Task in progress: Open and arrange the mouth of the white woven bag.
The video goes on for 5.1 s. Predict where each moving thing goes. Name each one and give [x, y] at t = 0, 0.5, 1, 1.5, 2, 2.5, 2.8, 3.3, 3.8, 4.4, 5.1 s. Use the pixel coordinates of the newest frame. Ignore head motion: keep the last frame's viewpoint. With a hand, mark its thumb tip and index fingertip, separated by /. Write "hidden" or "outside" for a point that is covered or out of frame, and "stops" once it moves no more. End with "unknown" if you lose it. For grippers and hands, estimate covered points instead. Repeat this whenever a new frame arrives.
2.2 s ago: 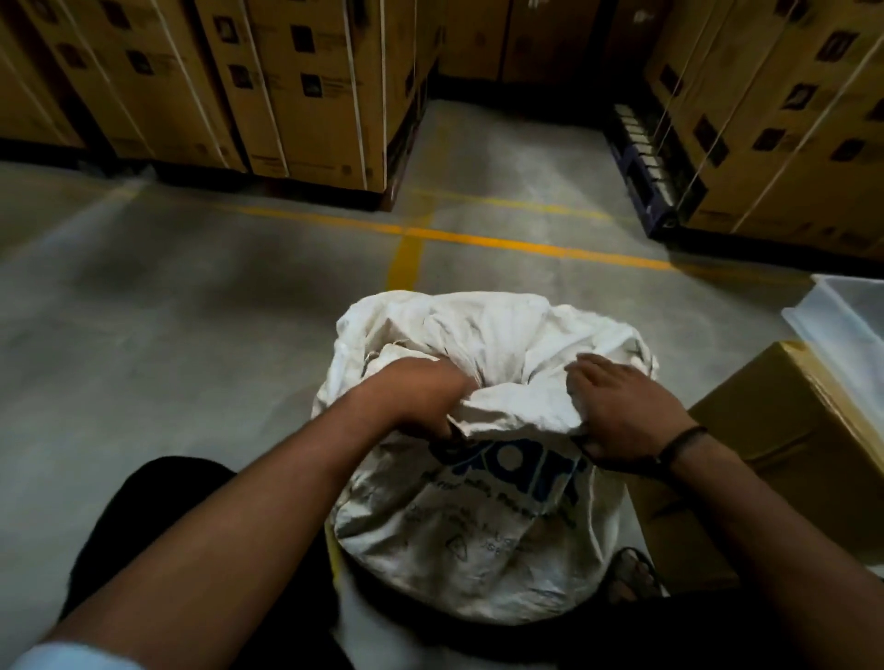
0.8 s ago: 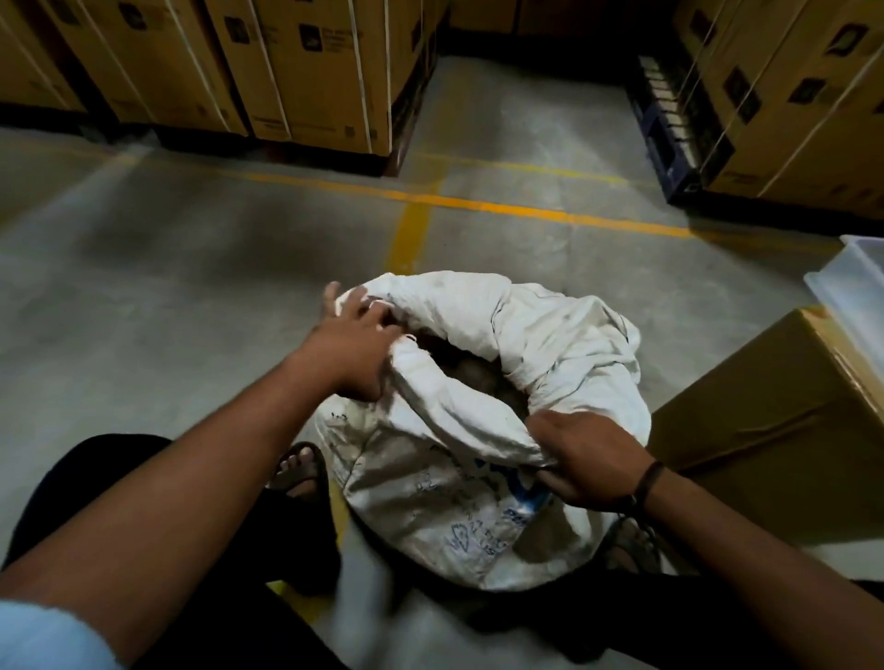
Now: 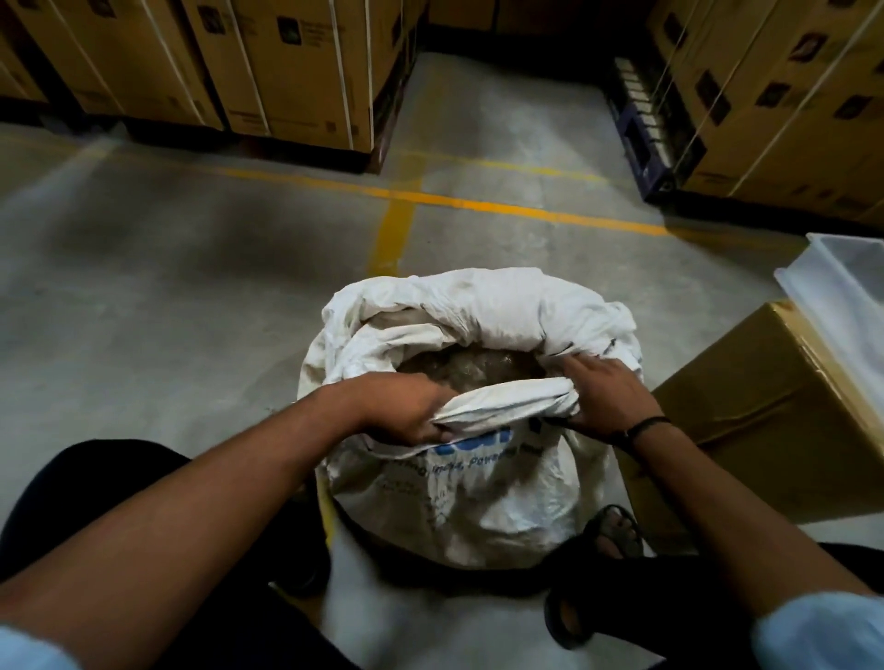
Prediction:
white woven sack: [470, 419] [472, 422] [474, 425] [485, 419] [465, 424] [478, 432] [490, 434] [468, 421] [476, 428] [469, 430] [456, 431]
left hand: [456, 435]/[455, 415] [465, 483]/[468, 464] [404, 479]/[404, 466] [422, 430]/[436, 433] [417, 424]/[463, 400] [463, 483]/[468, 438] [474, 468]/[472, 428] [533, 541]/[503, 505] [506, 376]/[480, 354] [404, 266]/[417, 311] [409, 300]/[388, 318]
right hand: [543, 420]/[546, 363] [496, 391]/[491, 387] [597, 393]/[594, 373] [461, 467]/[457, 407] [482, 470]/[465, 391] [492, 454]/[484, 438] [571, 386]/[657, 385] [568, 369]/[568, 368] [569, 369]/[620, 317] [471, 314]/[478, 278] [481, 327]/[514, 282]

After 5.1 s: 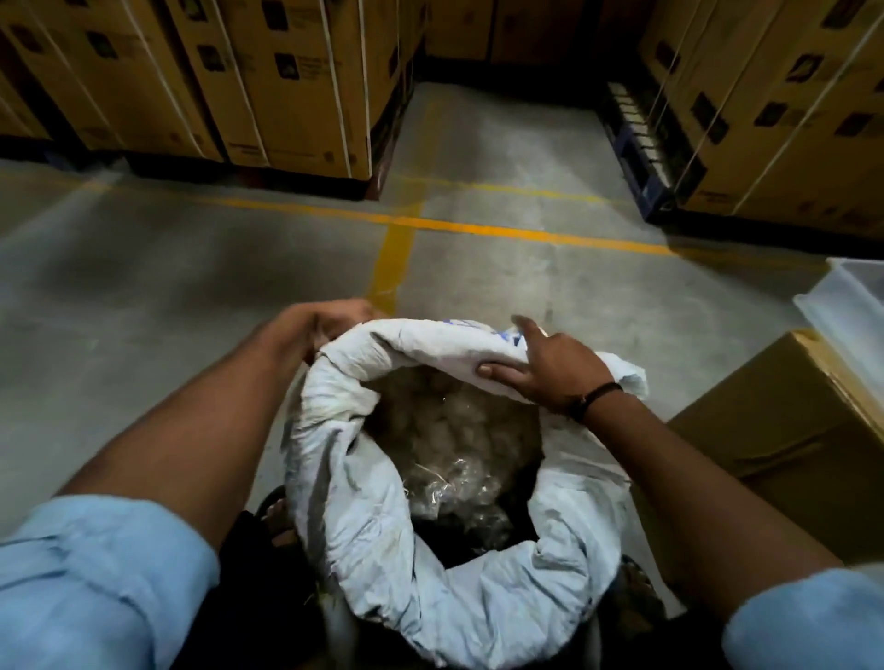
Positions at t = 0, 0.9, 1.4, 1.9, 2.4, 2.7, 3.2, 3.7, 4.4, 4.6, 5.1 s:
white woven sack: [459, 483] [451, 471] [447, 464] [466, 467] [462, 483] [479, 479] [482, 478] [486, 476] [472, 490] [468, 482] [472, 472]
left hand: [405, 341]/[383, 360] [432, 270]/[430, 287] [386, 246]/[393, 271] [515, 295]/[511, 260] [543, 367]/[539, 343] [539, 383]/[553, 283] [535, 304]/[522, 323] [547, 354]/[538, 305] [498, 324]/[484, 361] [501, 339]/[452, 296] [451, 341]/[428, 342]
right hand: [483, 368]/[517, 317] [495, 346]/[511, 332] [507, 379]/[534, 372] [595, 357]/[568, 362] [506, 412]/[554, 319] [554, 368]/[565, 357] [528, 370]/[571, 302] [586, 348]/[567, 379] [516, 354]/[517, 330] [526, 334]/[526, 339] [495, 339]/[499, 291]

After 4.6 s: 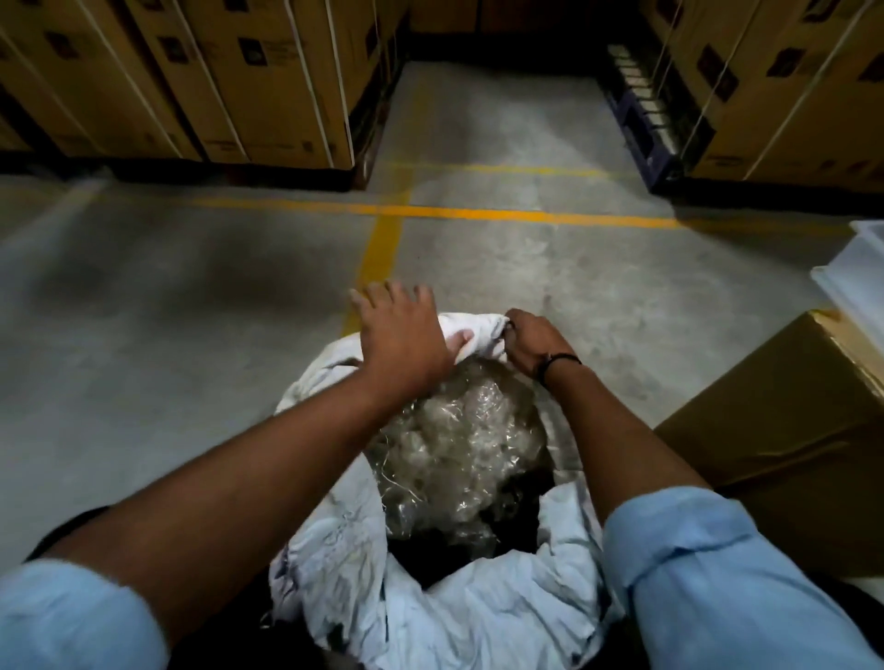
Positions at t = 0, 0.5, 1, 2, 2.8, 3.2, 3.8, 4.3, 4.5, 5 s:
white woven sack: [442, 497] [444, 487] [439, 493] [424, 511] [436, 508] [435, 499] [437, 495] [429, 512] [431, 521] [425, 524]
left hand: [470, 337]/[416, 291] [412, 342]/[394, 343] [377, 313]/[385, 352] [263, 326]/[339, 345] [258, 370]/[298, 369] [362, 371]/[277, 374] [287, 386]/[306, 415] [377, 611]/[422, 487] [391, 608]/[415, 507] [355, 549]/[358, 493]
right hand: [503, 328]/[506, 333] [465, 337]/[469, 283] [382, 366]/[387, 372] [338, 516]/[354, 414] [261, 538]/[376, 428] [337, 537]/[345, 487] [431, 593]/[409, 500] [399, 604]/[400, 556] [413, 665]/[405, 534] [470, 533]/[465, 515]

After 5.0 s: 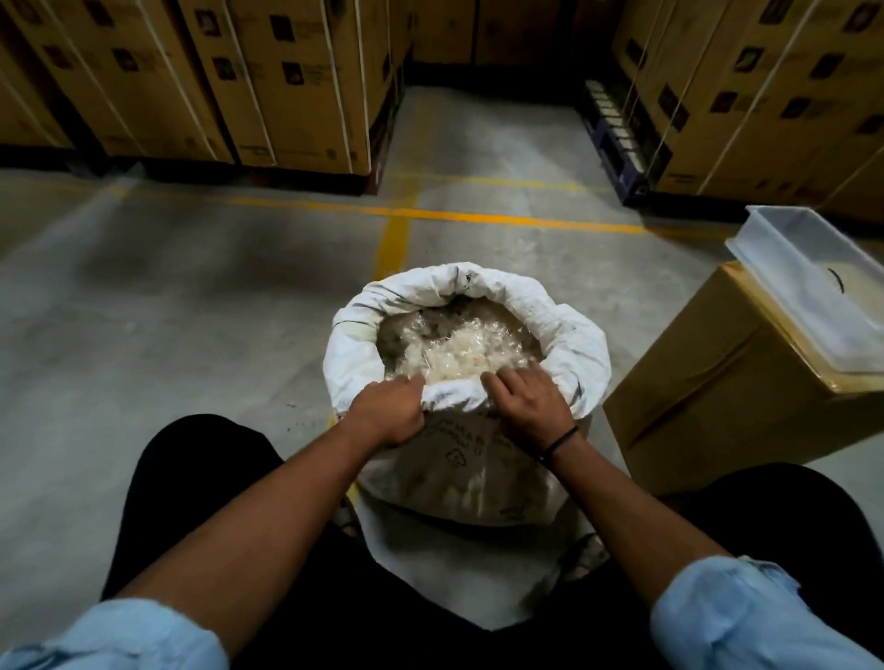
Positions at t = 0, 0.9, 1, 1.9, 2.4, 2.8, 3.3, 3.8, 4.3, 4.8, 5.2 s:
left hand: [418, 411]/[415, 382] [484, 454]/[454, 447] [475, 468]/[462, 452] [489, 493]/[505, 474] [423, 347]/[360, 326] [404, 364]/[355, 333] [379, 324]/[362, 349] [427, 312]/[408, 275] [422, 271]/[432, 292] [411, 277]/[377, 270] [401, 299]/[381, 314]
right hand: [500, 390]/[495, 382] [482, 454]/[469, 421] [471, 466]/[449, 403] [588, 354]/[584, 362] [538, 335]/[564, 302] [540, 309]/[554, 318] [558, 294]/[569, 313] [476, 300]/[491, 270] [495, 286]/[495, 283] [496, 291]/[523, 265] [533, 301]/[550, 308]

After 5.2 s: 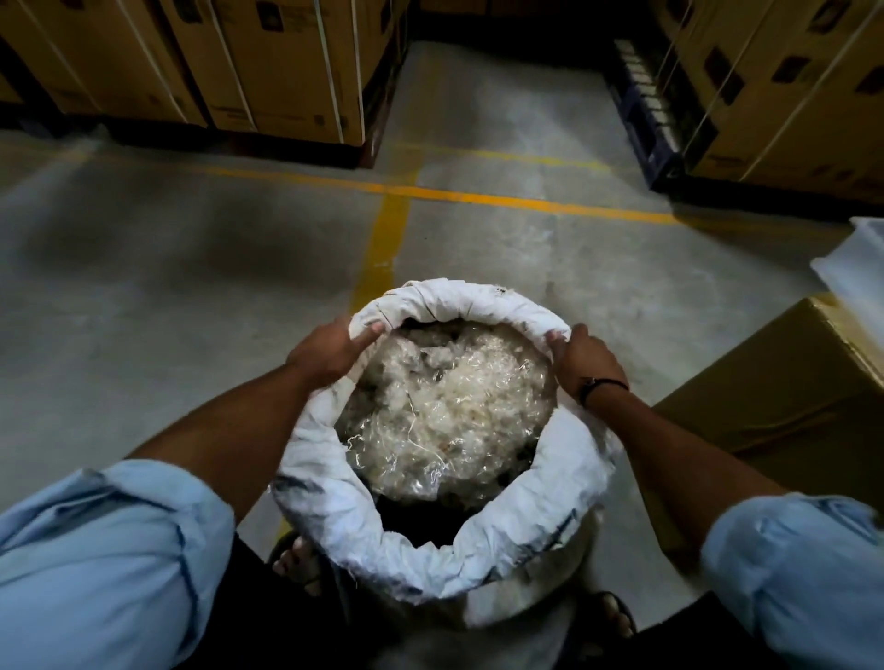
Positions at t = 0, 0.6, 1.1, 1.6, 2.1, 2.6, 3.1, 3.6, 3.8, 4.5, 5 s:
white woven sack: [445, 449] [450, 434] [463, 456] [460, 470] [462, 465] [464, 466] [465, 471] [463, 466] [462, 470] [461, 444] [458, 444]
left hand: [382, 324]/[359, 337] [381, 297]/[335, 288] [354, 411]/[261, 397] [327, 395]/[337, 419] [418, 407]/[432, 387] [439, 592]/[444, 514] [418, 576]/[387, 524] [408, 584]/[415, 528] [426, 585]/[415, 539] [384, 356]/[327, 302] [358, 309]/[366, 333]
right hand: [554, 331]/[574, 337] [569, 302]/[574, 289] [380, 564]/[412, 499] [443, 551]/[446, 518] [417, 575]/[424, 476] [460, 615]/[441, 498] [470, 590]/[488, 529] [465, 592]/[463, 514] [447, 620]/[455, 523] [558, 379]/[593, 337] [582, 334]/[589, 330]

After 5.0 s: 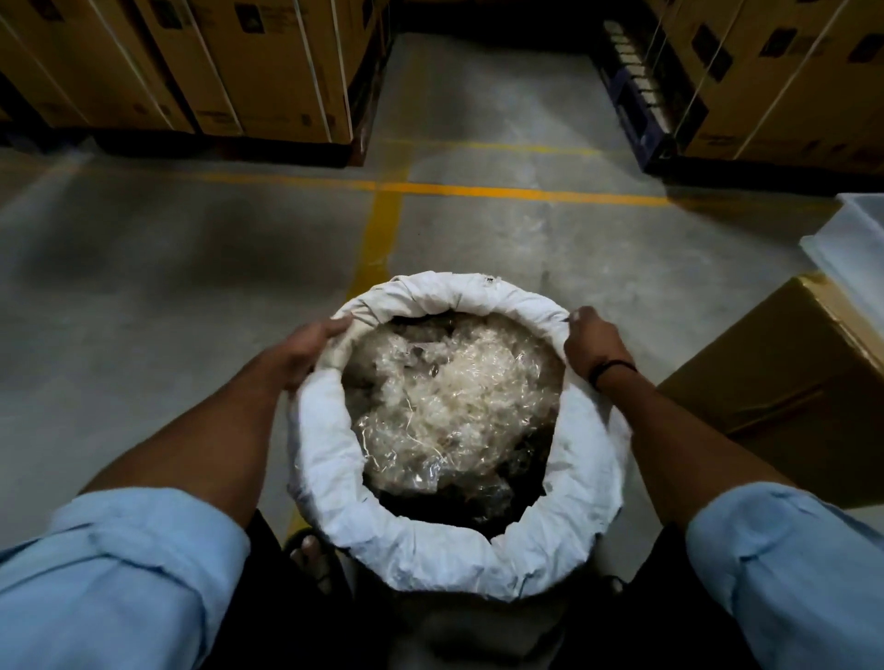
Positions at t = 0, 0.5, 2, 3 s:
white woven sack: [456, 442] [459, 439] [460, 454] [463, 462]
left hand: [350, 314]/[360, 336] [384, 295]/[348, 284] [470, 523]/[477, 481] [441, 579]/[451, 516]
right hand: [574, 327]/[582, 323] [539, 299]/[559, 283] [469, 541]/[468, 507] [502, 562]/[482, 475]

